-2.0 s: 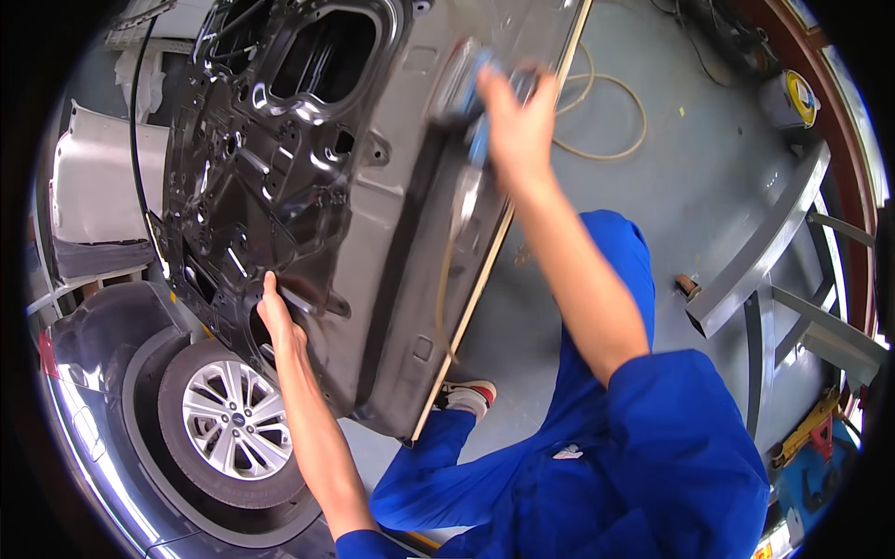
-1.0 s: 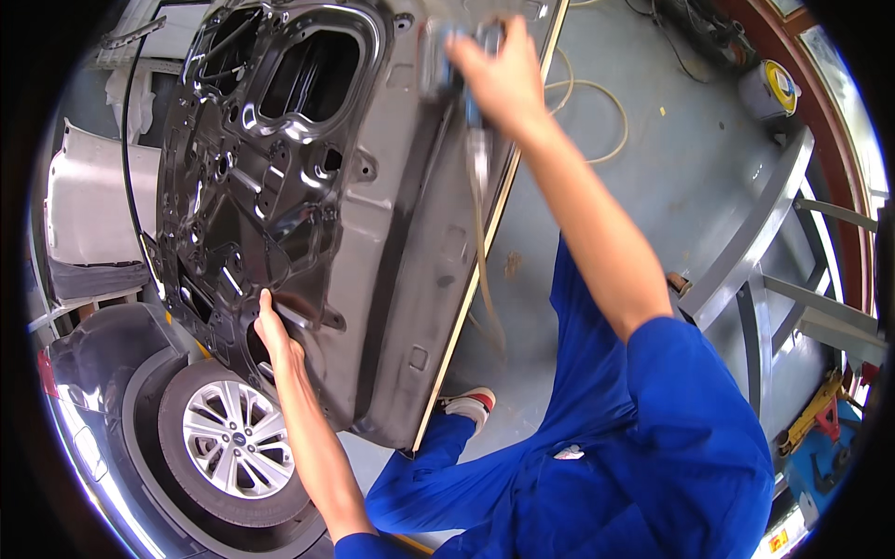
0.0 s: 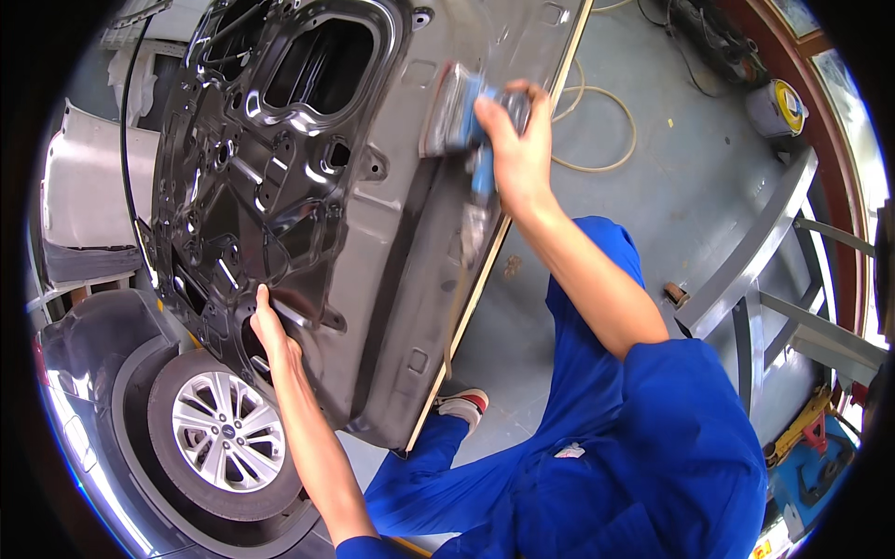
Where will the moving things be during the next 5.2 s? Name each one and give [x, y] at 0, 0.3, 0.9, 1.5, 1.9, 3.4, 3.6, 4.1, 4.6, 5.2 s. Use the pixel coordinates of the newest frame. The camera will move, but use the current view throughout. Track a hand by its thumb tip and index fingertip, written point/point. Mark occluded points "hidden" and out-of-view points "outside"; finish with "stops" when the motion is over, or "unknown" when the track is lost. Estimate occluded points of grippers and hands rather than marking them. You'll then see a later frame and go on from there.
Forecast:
blue pneumatic sander: [470, 115] [468, 116] [459, 147] [478, 110] [486, 95] [436, 190] [400, 318] [415, 294] [431, 235] [433, 211]
gray metal car door: [322, 198] [320, 202] [319, 195] [319, 189] [321, 188] [323, 189] [326, 188] [327, 186] [326, 185] [321, 176]
right hand: [481, 93]/[508, 81] [474, 107]/[509, 90] [466, 137]/[496, 123] [492, 110]/[516, 105] [500, 97]/[523, 96] [432, 197]/[471, 173] [393, 338]/[429, 306] [414, 307]/[443, 282] [435, 234]/[467, 214] [440, 207]/[471, 192]

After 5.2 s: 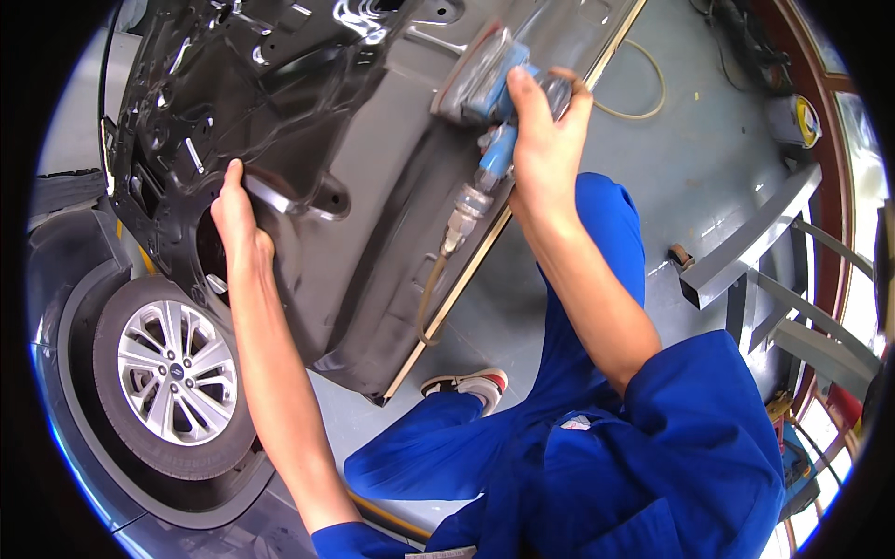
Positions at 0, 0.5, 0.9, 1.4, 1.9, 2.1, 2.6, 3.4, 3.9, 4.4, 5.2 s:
blue pneumatic sander: [496, 84] [424, 174] [387, 250] [382, 270] [377, 293] [423, 175] [392, 245] [419, 189] [416, 202] [411, 205] [369, 286]
gray metal car door: [338, 49] [319, 75] [315, 77] [320, 73] [322, 66] [324, 69] [324, 68] [323, 66] [323, 70] [331, 66] [329, 75]
left hand: [236, 158]/[253, 162] [264, 191]/[279, 190] [254, 186]/[276, 180] [255, 193]/[287, 191] [253, 189]/[282, 187] [256, 188]/[287, 190] [254, 193]/[285, 191] [254, 191]/[283, 190] stops
right hand: [518, 72]/[539, 78] [427, 172]/[483, 147] [380, 254]/[432, 221] [377, 275]/[425, 235] [366, 304]/[415, 272] [427, 176]/[482, 157] [386, 259]/[437, 229] [425, 201]/[476, 178] [432, 204]/[478, 197] [432, 207]/[476, 192] [378, 298]/[419, 270]

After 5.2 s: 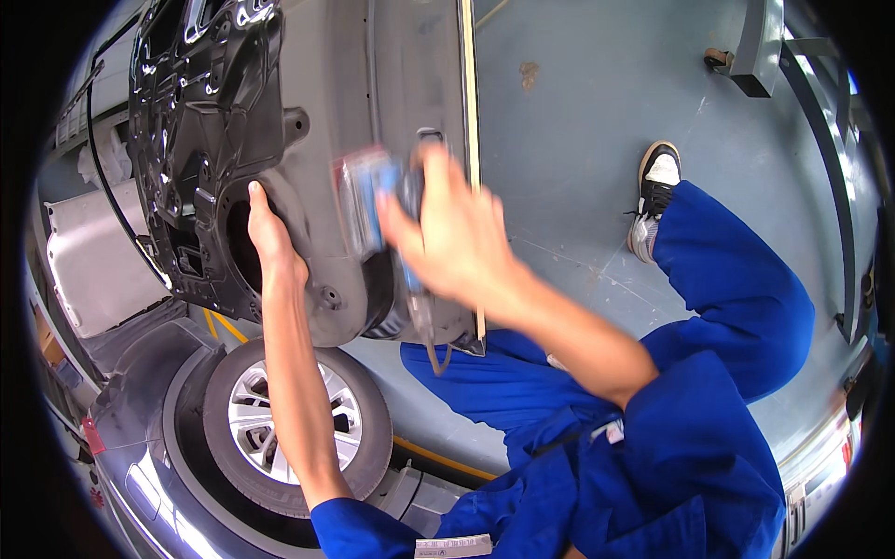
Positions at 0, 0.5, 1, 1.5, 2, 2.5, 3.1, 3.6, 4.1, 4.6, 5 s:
blue pneumatic sander: [375, 198] outside [387, 234] [389, 291] [384, 224] [395, 235] [388, 166] [384, 214] [401, 303] [406, 288] [397, 247]
gray metal car door: [266, 67] [272, 54] [272, 60] [251, 101] [241, 104] [249, 114] [255, 121] [259, 127] [258, 148] [260, 152] [265, 115]
left hand: [254, 181]/[286, 171] [260, 178]/[291, 167] [265, 181]/[297, 170] [269, 181]/[295, 176] [286, 199]/[310, 188] [282, 197]/[305, 182] [284, 198]/[305, 181] [283, 201]/[301, 181] [280, 206]/[294, 183] [290, 200]/[314, 184] [287, 202]/[316, 190]
right hand: [385, 202]/[425, 163] outside [398, 240]/[430, 198] [396, 318]/[417, 264] [383, 226]/[428, 183] [399, 232]/[438, 197] [397, 156]/[445, 129] [389, 209]/[434, 175] [408, 311]/[438, 275] [413, 294]/[443, 259] [406, 247]/[438, 220]

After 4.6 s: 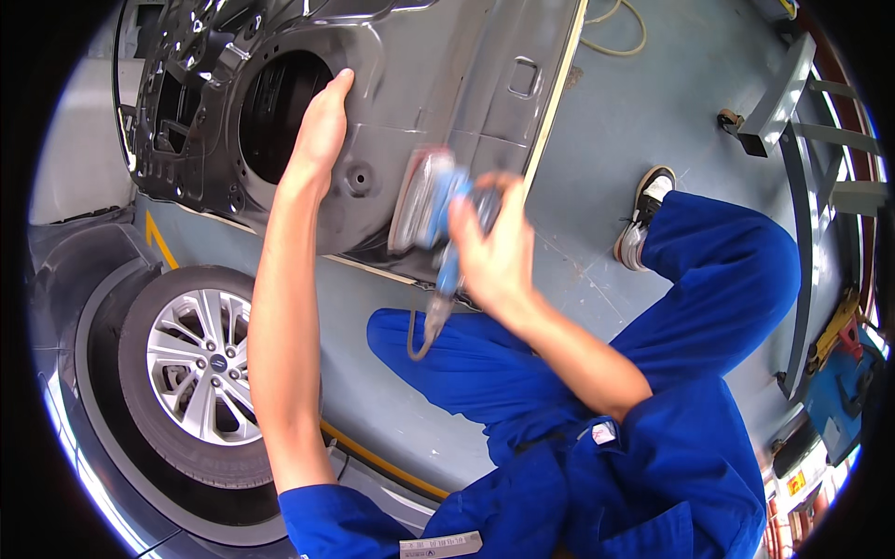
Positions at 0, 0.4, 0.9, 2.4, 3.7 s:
blue pneumatic sander: [439, 201] [445, 155] [453, 122] [470, 53] [445, 165]
gray metal car door: [343, 14] outside outside outside outside
left hand: [352, 69]/[367, 75] [342, 73]/[364, 83] [316, 111]/[335, 122] [335, 77]/[348, 94] [353, 59]/[378, 75]
right hand: [452, 204]/[484, 184] [461, 154]/[489, 147] [465, 125]/[489, 127] [515, 41]/[507, 65] [463, 166]/[474, 179]

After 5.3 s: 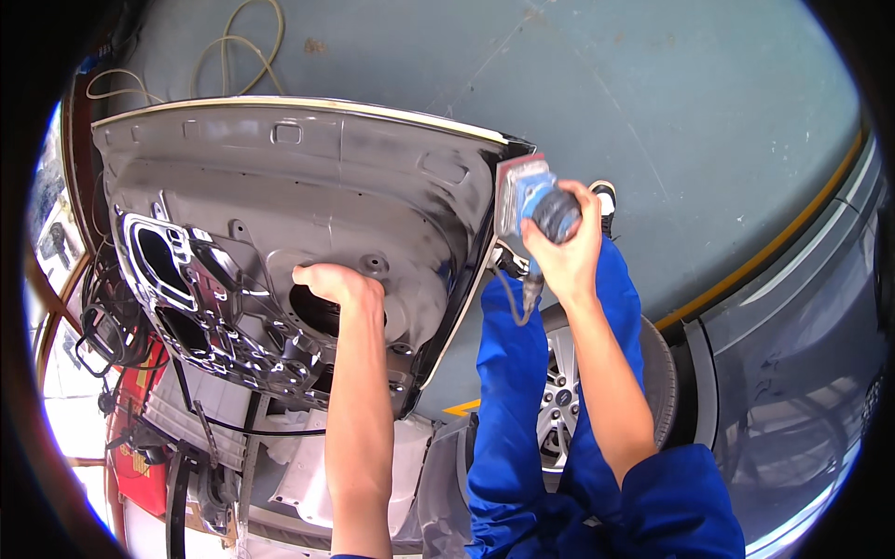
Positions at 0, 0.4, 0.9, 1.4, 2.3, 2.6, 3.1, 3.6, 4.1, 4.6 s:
blue pneumatic sander: [536, 200] [503, 160] [511, 128] [519, 162] [517, 151] [520, 153] [452, 192] [463, 228] [478, 249] [466, 230]
left hand: [296, 268]/[314, 244] [296, 268]/[314, 250] [295, 263]/[320, 250] [299, 268]/[322, 252] [298, 265]/[323, 247] [298, 261]/[323, 243] [307, 252]/[334, 242] [329, 254]/[359, 244] stops
right hand: [522, 227]/[556, 185] [504, 186]/[525, 139] [513, 166]/[536, 120] [511, 180]/[531, 133] [508, 176]/[534, 130] [507, 178]/[537, 137] [442, 210]/[460, 163] [455, 253]/[469, 208] [472, 273]/[481, 229] [464, 259]/[470, 213]

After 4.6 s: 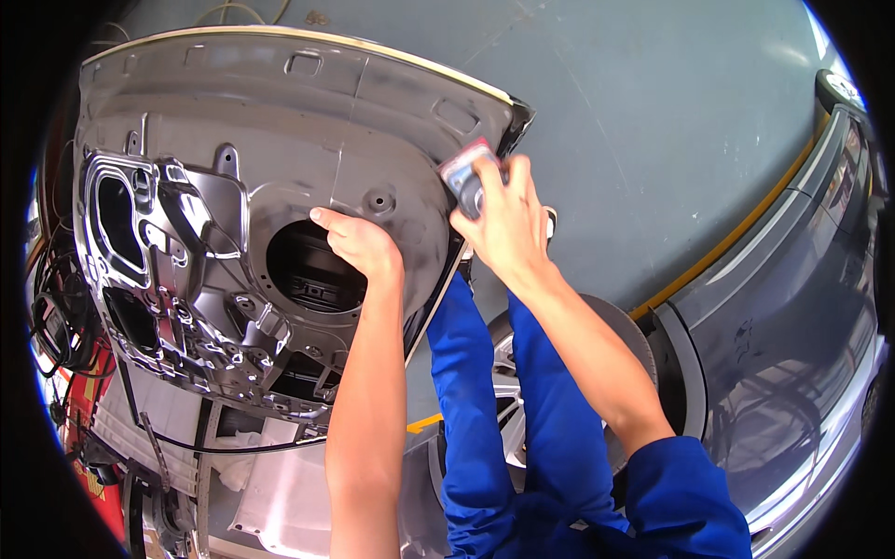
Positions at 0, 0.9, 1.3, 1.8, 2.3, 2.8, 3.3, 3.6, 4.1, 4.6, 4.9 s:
blue pneumatic sander: [473, 179] [476, 183] [481, 189] [481, 186] [485, 213] [492, 186] [484, 186] [486, 185] [486, 212] [474, 178] [472, 174]
right hand: [466, 211]/[479, 161] [469, 217]/[473, 166] [481, 223]/[473, 178] [502, 230]/[471, 203] [504, 250]/[475, 228] [506, 229]/[482, 205] [502, 232]/[473, 199] [501, 231]/[478, 199] [495, 248]/[478, 236] [498, 220]/[469, 203] [495, 207]/[469, 205]

